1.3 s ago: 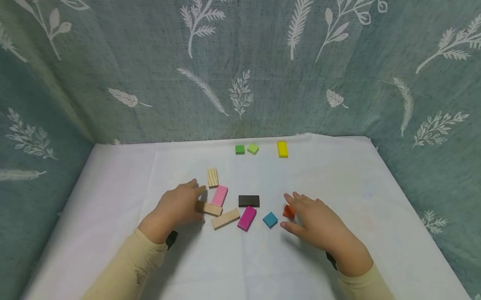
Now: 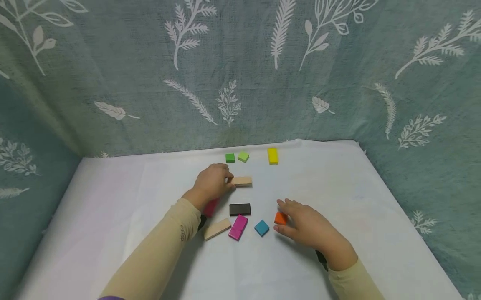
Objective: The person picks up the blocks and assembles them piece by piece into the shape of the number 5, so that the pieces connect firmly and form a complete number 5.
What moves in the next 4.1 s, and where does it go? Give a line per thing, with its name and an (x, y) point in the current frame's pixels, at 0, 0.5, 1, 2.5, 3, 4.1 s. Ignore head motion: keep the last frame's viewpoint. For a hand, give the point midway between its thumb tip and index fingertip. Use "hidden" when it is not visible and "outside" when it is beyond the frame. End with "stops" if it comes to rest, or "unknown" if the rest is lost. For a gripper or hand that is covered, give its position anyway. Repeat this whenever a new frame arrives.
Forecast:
striped wooden block: hidden hidden hidden hidden (203, 189) (225, 188)
left hand: (227, 184) (227, 181) (227, 182) (224, 177) (196, 189) (218, 188)
right hand: (269, 215) (266, 208) (240, 160) (253, 178) (254, 177) (248, 204)

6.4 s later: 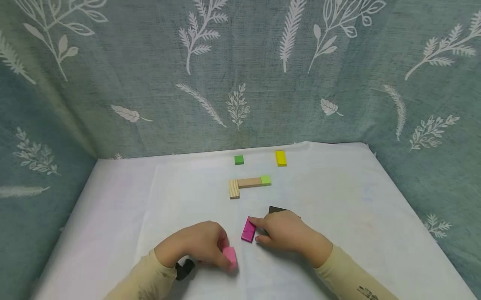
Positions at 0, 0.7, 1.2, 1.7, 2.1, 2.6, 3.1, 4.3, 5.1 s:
light pink block: (230, 257) (236, 212) (237, 207) stops
long plain wooden block: (220, 233) (220, 233) (220, 233) (220, 233) (220, 233) (220, 233) (220, 233) (205, 248) (256, 221)
magenta block: (250, 229) (254, 230) (254, 230) (254, 230) (254, 230) (254, 230) (257, 219) (273, 255) (270, 269)
teal square block: (270, 229) (270, 229) (270, 229) (270, 229) (270, 229) (272, 229) (273, 228) (282, 255) (281, 258)
left hand: (224, 254) (227, 222) (228, 216) (219, 201) (220, 192) (225, 194) stops
right hand: (246, 228) (252, 231) (251, 231) (253, 224) (254, 221) (249, 219) (225, 238) (219, 251) (260, 221)

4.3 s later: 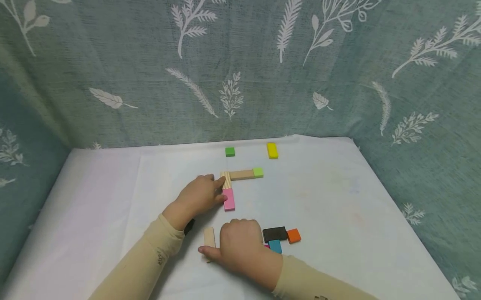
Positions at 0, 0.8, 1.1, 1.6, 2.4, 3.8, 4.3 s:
long plain wooden block: (210, 244) (257, 214) (258, 213) (250, 204) (247, 203) stops
magenta block: (266, 247) (263, 262) stops
right hand: (213, 246) (253, 214) (254, 224) (244, 216) (240, 215) (246, 220) (232, 156)

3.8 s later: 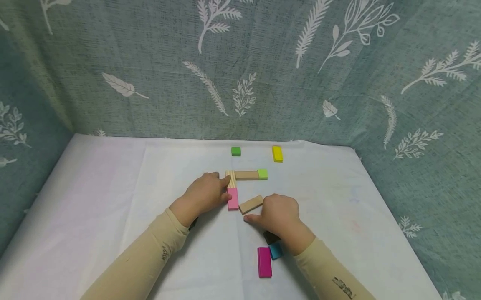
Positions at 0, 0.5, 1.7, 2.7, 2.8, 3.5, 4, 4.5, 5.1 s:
green square block: (236, 151) (236, 151) (249, 156) (281, 186) (281, 192) (270, 201) stops
yellow block: (277, 153) (277, 153) (277, 153) (277, 153) (277, 153) (277, 153) (277, 153) (277, 153) (286, 164)
right hand: (252, 220) (241, 156) (242, 155) (274, 189) (273, 196) (265, 204) (274, 197) (275, 155) (281, 167)

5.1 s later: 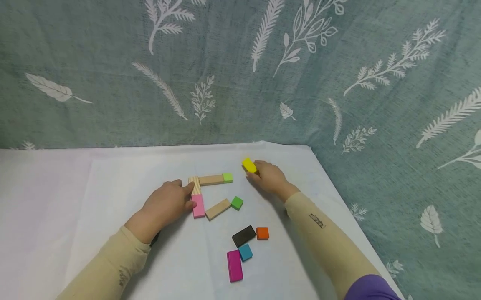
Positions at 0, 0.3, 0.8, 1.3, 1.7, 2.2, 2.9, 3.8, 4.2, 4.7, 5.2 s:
yellow block: (250, 166) (262, 179) (262, 205) (252, 214) (250, 216) stops
dark brown block: (243, 236) (243, 236) (243, 236) (243, 236) (243, 236) (243, 236) (243, 236) (243, 236) (247, 239) (234, 250) (263, 262)
orange square block: (262, 233) (262, 233) (262, 233) (257, 239) (255, 240) (255, 240) (255, 240) (256, 248) (248, 270) (234, 287) (224, 286)
left hand: (188, 194) (189, 194) (191, 194) (191, 194) (191, 194) (191, 193) (191, 194) (207, 191) (236, 279) (228, 295) (225, 274)
right hand: (245, 168) (255, 182) (255, 209) (247, 217) (245, 218) (244, 216) (246, 215) (251, 250) (245, 258) (227, 255) (249, 262)

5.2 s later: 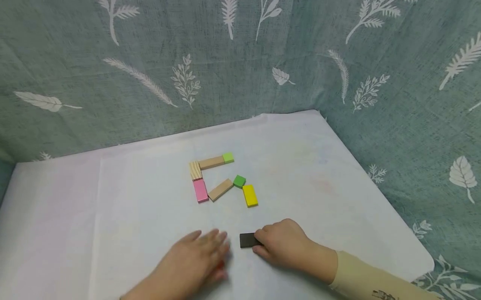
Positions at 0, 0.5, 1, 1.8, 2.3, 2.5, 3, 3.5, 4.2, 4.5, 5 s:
dark brown block: (252, 240) (256, 235) (258, 235) (256, 239) (253, 239) (251, 236) (260, 218) (259, 217) stops
magenta block: (192, 278) (192, 278) (192, 278) (192, 278) (192, 278) (192, 278) (192, 278) (192, 278) (192, 278) (188, 275) (187, 270)
left hand: (221, 252) (195, 183) (195, 184) (222, 243) (229, 248) (204, 226) (195, 209) (200, 207) (186, 261) (184, 270) (180, 287)
right hand: (248, 240) (257, 241) (260, 243) (257, 260) (253, 238) (249, 238) (258, 227) (257, 227) (250, 204) stops

